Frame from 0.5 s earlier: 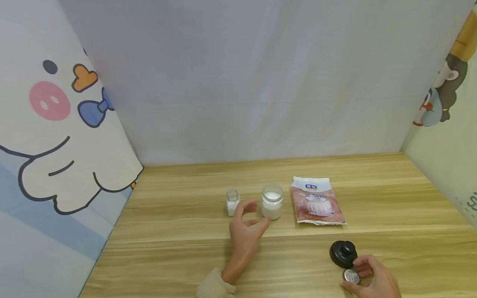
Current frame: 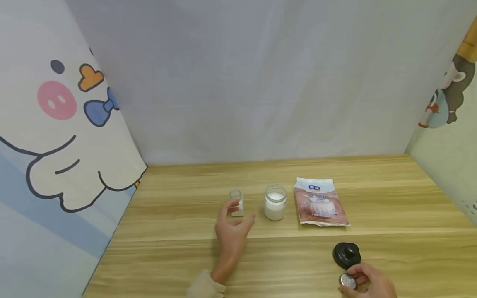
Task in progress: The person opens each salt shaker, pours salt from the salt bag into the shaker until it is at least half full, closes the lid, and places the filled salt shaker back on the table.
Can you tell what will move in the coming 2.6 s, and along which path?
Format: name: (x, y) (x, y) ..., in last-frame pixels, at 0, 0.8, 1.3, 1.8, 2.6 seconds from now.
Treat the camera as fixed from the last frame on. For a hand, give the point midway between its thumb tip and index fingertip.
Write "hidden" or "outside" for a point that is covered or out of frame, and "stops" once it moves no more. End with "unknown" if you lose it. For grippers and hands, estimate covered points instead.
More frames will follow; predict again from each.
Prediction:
small perforated metal lid: (347, 281) (325, 282) (318, 245) (309, 220) (280, 198)
left hand: (244, 205) (233, 199) stops
right hand: (333, 273) (313, 274) (306, 241) (298, 218) (274, 198)

